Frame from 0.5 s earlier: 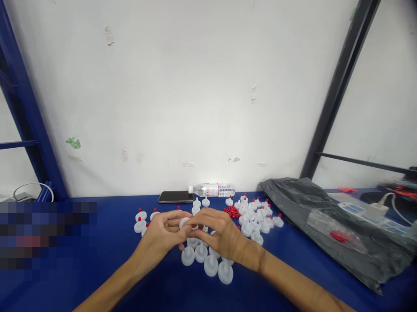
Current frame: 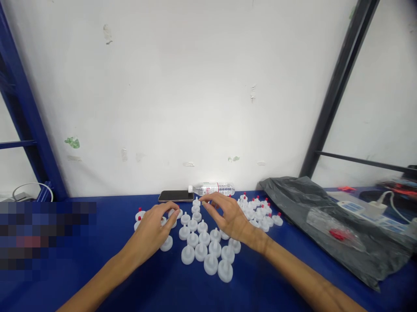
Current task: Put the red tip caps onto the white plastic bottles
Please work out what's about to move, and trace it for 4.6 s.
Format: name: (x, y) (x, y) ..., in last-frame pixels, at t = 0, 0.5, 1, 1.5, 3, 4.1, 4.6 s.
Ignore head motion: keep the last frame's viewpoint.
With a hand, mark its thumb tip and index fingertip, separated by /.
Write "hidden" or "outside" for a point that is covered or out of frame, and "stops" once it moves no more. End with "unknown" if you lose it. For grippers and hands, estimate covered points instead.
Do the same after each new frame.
white plastic nozzle top: (205, 202) (205, 202) (205, 202) (205, 202) (185, 215) stops
left hand: (180, 210)/(181, 214) (177, 218)/(179, 223) (170, 219)/(170, 228) (174, 219)/(174, 228) (188, 217)/(186, 208) (192, 219)/(190, 208) (196, 223)/(193, 207)
right hand: (206, 204)/(199, 202) (211, 200)/(205, 197) (212, 205)/(205, 201) (211, 201)/(204, 199) (225, 207)/(224, 210) (195, 214)/(192, 213) (194, 224)/(189, 223)

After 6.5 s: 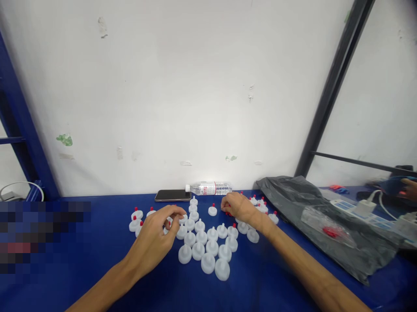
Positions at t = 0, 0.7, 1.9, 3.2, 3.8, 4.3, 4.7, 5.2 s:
white plastic nozzle top: (194, 203) (194, 203) (189, 206) (183, 210) (185, 214) (183, 219) (185, 218) (219, 200)
small red tip cap: hidden (225, 202) (192, 197) (192, 211) hidden hidden hidden (219, 193)
left hand: (181, 215)/(186, 216) (181, 216)/(186, 218) (188, 219)/(185, 200) (187, 216)/(186, 199) (192, 219)/(191, 205) (194, 226)/(192, 212) (193, 224)/(192, 211) (182, 208)/(183, 206)
right hand: (225, 208)/(223, 212) (224, 204)/(223, 207) (190, 198)/(191, 197) (192, 212)/(190, 211) (188, 220)/(184, 220) (187, 227)/(182, 227) (188, 226)/(184, 225) (217, 195)/(217, 196)

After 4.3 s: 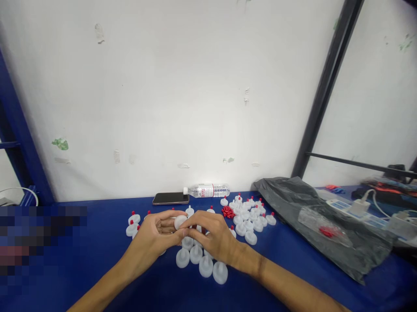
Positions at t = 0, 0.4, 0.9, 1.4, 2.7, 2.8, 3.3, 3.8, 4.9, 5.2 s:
white plastic nozzle top: (180, 223) (182, 221) (216, 202) (211, 207) stops
white plastic nozzle top: (190, 211) (190, 211) (190, 211) (190, 211) (188, 212) (188, 212) (184, 218) (178, 211) (178, 218) (177, 223)
left hand: (191, 229)/(189, 215) (190, 227)/(189, 214) (179, 212)/(180, 210) (178, 215)/(181, 214) (174, 216)/(178, 210) (172, 214)/(176, 208) (185, 222)/(186, 209) (182, 217)/(178, 205) (185, 220)/(185, 211) (185, 225)/(184, 218)
right hand: (184, 230)/(179, 231) (185, 230)/(181, 229) (215, 198)/(215, 199) (222, 208)/(223, 209) (186, 209)/(186, 209) (186, 208)/(186, 209) (187, 209)/(186, 208) (191, 206)/(188, 205) (179, 226)/(174, 223) (178, 232)/(172, 229)

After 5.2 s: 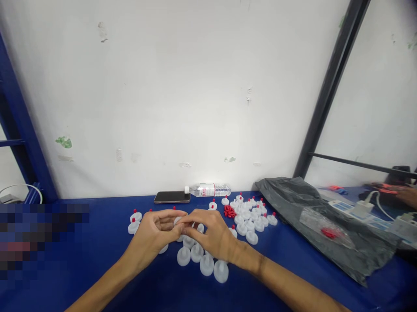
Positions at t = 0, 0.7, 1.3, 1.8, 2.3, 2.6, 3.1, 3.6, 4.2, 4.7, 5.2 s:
white plastic nozzle top: (179, 222) (203, 217) stops
white plastic nozzle top: (193, 218) (193, 218) (193, 215) (178, 216) (174, 213) (175, 215) (180, 216) (182, 217) (183, 217) (181, 220) (179, 226)
small red tip cap: hidden hidden hidden hidden hidden hidden hidden (192, 215) (192, 215) (204, 204) (212, 195)
left hand: (187, 224)/(186, 216) (179, 217)/(182, 214) (163, 208)/(176, 201) (187, 220)/(185, 205) (181, 216)/(180, 202) (181, 216)/(181, 203) (186, 219)/(182, 206) (188, 219)/(187, 206) (188, 220)/(187, 206) (190, 220)/(190, 208) (190, 228)/(192, 220)
right hand: (180, 230)/(174, 227) (204, 213)/(201, 211) (199, 212)/(191, 216) (202, 200)/(184, 206) (227, 214)/(226, 212) (230, 215)/(227, 217) (212, 204)/(210, 203) (193, 218)/(188, 209) (193, 212)/(189, 214) (184, 225)/(183, 223) (179, 234)/(177, 234)

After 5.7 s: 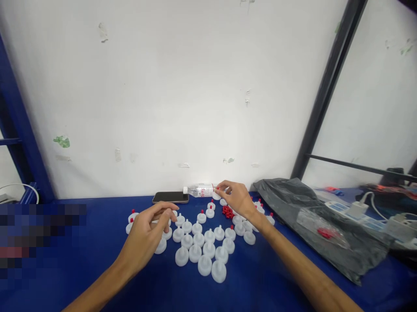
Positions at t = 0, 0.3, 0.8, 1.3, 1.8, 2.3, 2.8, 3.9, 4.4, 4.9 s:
white plastic nozzle top: (217, 195) (215, 207) (216, 211) stops
white plastic nozzle top: (182, 257) (182, 257) (182, 257) (182, 255) (184, 227) (182, 223) (182, 218) (215, 222) stops
white plastic nozzle top: (186, 241) (186, 241) (186, 241) (186, 241) (186, 241) (186, 241) (186, 241) (186, 241) (185, 252) (185, 232)
small red tip cap: (217, 188) (217, 194) (217, 204) stops
small red tip cap: hidden hidden hidden hidden (208, 195) (189, 219) hidden hidden (215, 216) (215, 216)
left hand: (174, 208)/(177, 210) (175, 215)/(180, 216) (176, 218)/(181, 221) (190, 251)/(181, 251) (184, 231)/(186, 220) (184, 224)/(186, 212) (188, 220)/(185, 208) (184, 240)/(189, 236) (185, 252)/(187, 247) (182, 238)/(194, 227)
right hand: (216, 190)/(216, 190) (218, 205)/(218, 205) (220, 205)/(218, 204) (226, 211)/(224, 214) (207, 195)/(206, 196) (189, 219)/(187, 220) (186, 223)/(181, 223) (215, 220)/(216, 217) (230, 218)/(229, 216) (232, 216)/(229, 215)

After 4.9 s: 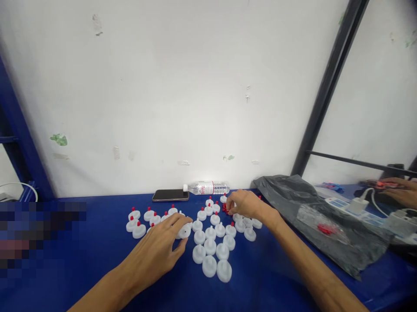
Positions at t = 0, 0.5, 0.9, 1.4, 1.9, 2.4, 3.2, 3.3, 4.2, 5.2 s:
white plastic nozzle top: (184, 230) (184, 228) (184, 226) (183, 222) (186, 225) (182, 224) (179, 240) (179, 242) (183, 237) (215, 192)
small red tip cap: hidden hidden hidden (212, 213) (197, 224) (187, 225) (176, 231) (175, 233) hidden (212, 186)
left hand: (182, 235)/(194, 224) (187, 234)/(196, 223) (185, 232)/(193, 221) (185, 227)/(192, 212) (188, 229)/(195, 213) (194, 227)/(196, 213) (195, 231)/(196, 233) (196, 234)/(196, 231) (180, 216)/(195, 212) (183, 221)/(187, 219)
right hand: (232, 213)/(229, 213) (228, 216)/(227, 216) (225, 216)/(224, 217) (211, 215)/(212, 217) (198, 225)/(198, 227) (192, 225)/(187, 226) (178, 263)/(173, 229) (175, 265)/(171, 231) (179, 250)/(177, 226) (210, 194)/(211, 187)

